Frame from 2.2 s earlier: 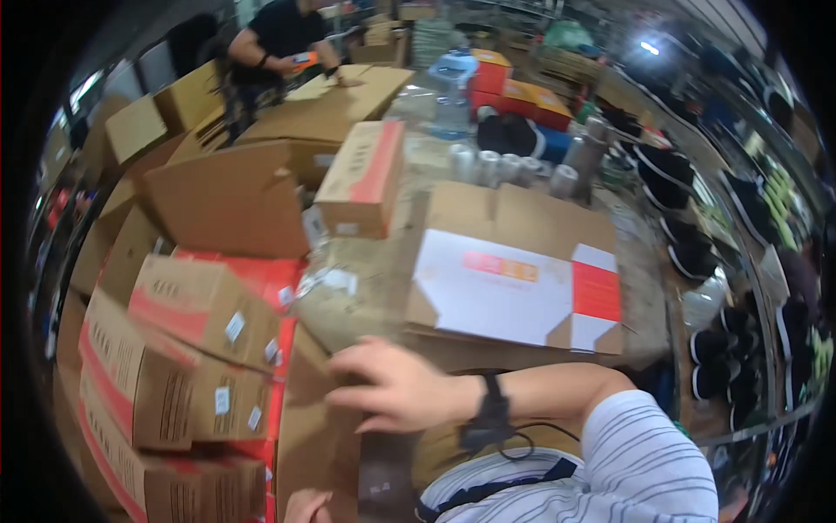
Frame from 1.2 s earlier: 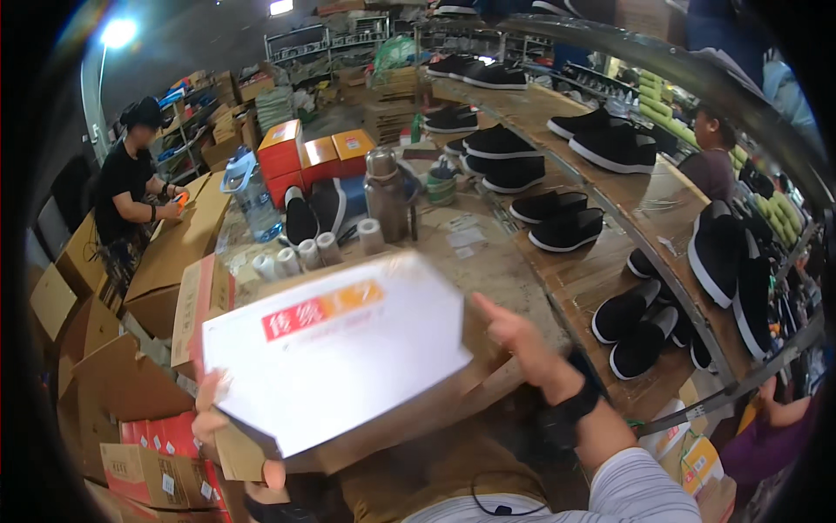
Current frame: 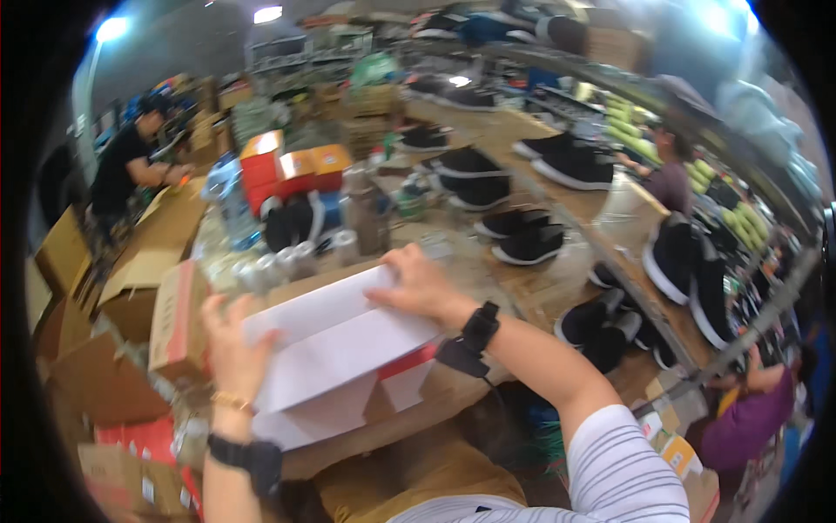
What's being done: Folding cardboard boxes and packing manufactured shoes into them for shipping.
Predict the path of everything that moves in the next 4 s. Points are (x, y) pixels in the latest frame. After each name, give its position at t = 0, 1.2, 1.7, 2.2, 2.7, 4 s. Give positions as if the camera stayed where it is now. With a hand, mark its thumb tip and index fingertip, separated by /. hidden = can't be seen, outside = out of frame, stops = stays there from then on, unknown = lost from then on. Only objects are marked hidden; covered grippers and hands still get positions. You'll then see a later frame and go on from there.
orange, white and red shoebox: (333, 340) (291, 336) (291, 336) (312, 312) (311, 312) (330, 328)
black shoe with white sole edge: (670, 258) (403, 334) (333, 351) (341, 348) (341, 348) hidden
black shoe with white sole edge: (709, 298) (484, 301) (301, 313) (313, 315) (313, 315) hidden
left hand: (262, 334)/(241, 298) (394, 360)/(377, 319) (319, 366)/(327, 355) (277, 340)/(247, 311) (268, 338)/(251, 324) (323, 381)/(304, 312)
right hand: (376, 293)/(386, 262) (486, 294)/(480, 308) (345, 313)/(347, 304) (379, 273)/(385, 251) (352, 291)/(341, 275) (402, 335)/(350, 288)

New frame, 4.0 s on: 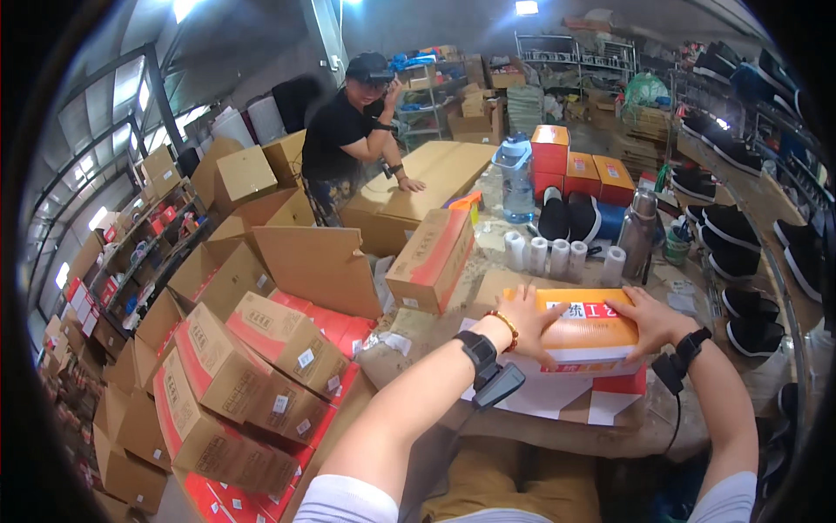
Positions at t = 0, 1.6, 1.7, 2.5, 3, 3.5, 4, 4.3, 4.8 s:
orange, white and red shoebox: (583, 328) (586, 366) (579, 367) (120, 497) (155, 435) (186, 438) (186, 446) stops
left hand: (547, 369)/(563, 304) (543, 400)/(527, 350) (539, 394)/(502, 344) unknown
right hand: (628, 365)/(609, 302) (643, 383)/(644, 347) (642, 386)/(641, 352) (212, 474)/(171, 437) (199, 464)/(189, 430) (192, 458)/(186, 424) (199, 458)/(185, 423) (213, 459)/(187, 425) (513, 358)/(513, 325)

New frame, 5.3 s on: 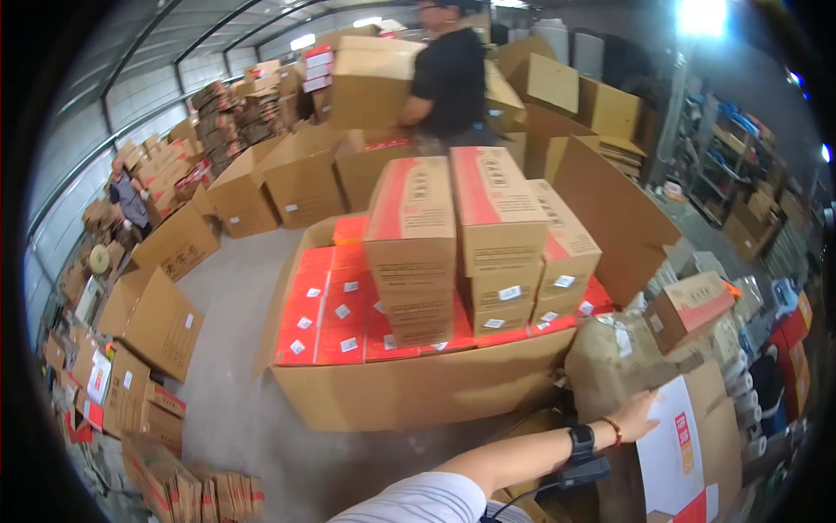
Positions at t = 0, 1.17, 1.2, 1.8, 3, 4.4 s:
orange, white and red shoebox: (686, 445) (692, 461) (692, 461) (702, 459) (721, 447) (700, 465)
left hand: (654, 423)/(655, 391) (657, 394)/(664, 369) (659, 392)/(665, 368) (648, 393)/(666, 404) (711, 418)/(738, 358) (702, 472)/(704, 454)
right hand: outside outside outside (669, 506)/(693, 494) (768, 474)/(774, 469) unknown

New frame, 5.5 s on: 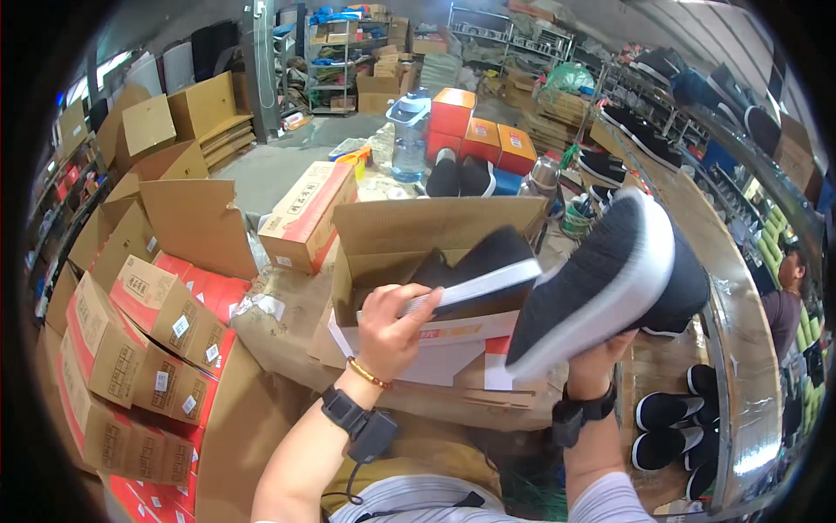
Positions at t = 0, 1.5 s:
orange, white and red shoebox: (431, 275) (418, 299)
left hand: (417, 315)/(434, 295) (407, 347)/(411, 278)
right hand: (574, 311)/(583, 283) (486, 333)/(470, 277)

